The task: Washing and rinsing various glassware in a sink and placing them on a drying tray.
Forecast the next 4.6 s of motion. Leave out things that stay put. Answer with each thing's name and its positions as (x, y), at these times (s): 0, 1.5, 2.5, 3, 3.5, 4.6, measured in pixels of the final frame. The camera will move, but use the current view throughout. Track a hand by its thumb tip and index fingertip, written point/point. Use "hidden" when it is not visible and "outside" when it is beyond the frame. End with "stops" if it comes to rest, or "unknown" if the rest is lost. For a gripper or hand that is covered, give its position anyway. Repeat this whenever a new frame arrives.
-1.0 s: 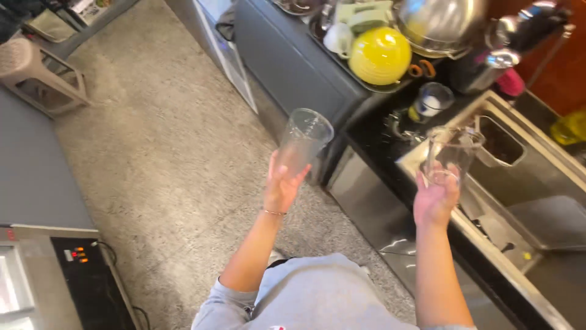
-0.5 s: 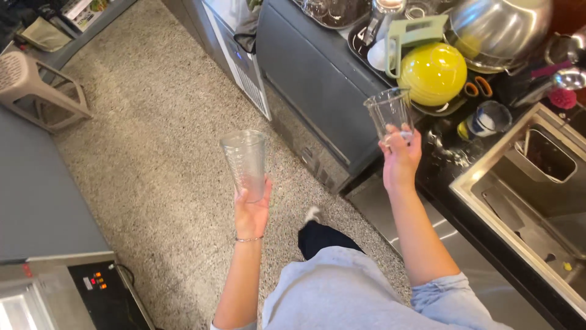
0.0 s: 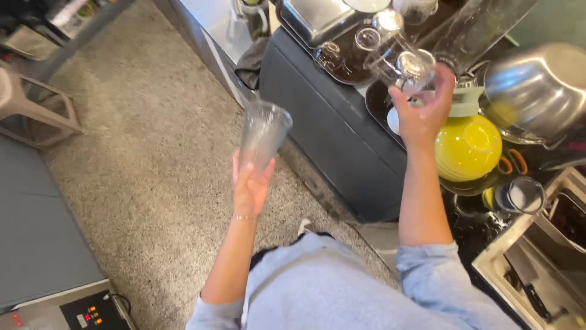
tall textured glass: (263, 136) outside outside outside outside (476, 12)
clear flared glass: (401, 66) (371, 57) (368, 76) stops
left hand: (250, 162)/(242, 143) outside outside outside outside (474, 13)/outside
right hand: (393, 90)/(432, 69) (366, 36)/outside (443, 7)/outside (451, 53)/(466, 40) (444, 55)/(458, 47) (421, 59)/(442, 51)

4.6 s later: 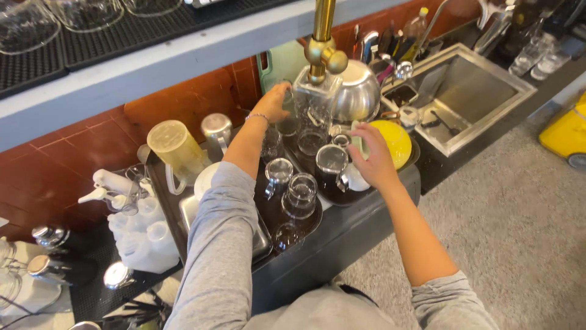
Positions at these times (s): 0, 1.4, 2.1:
left hand: (287, 113)/(290, 87) (567, 314)/(571, 294) (543, 166)/(540, 167)
right hand: (349, 148)/(352, 134) (574, 321)/(563, 324) (568, 174)/(559, 177)

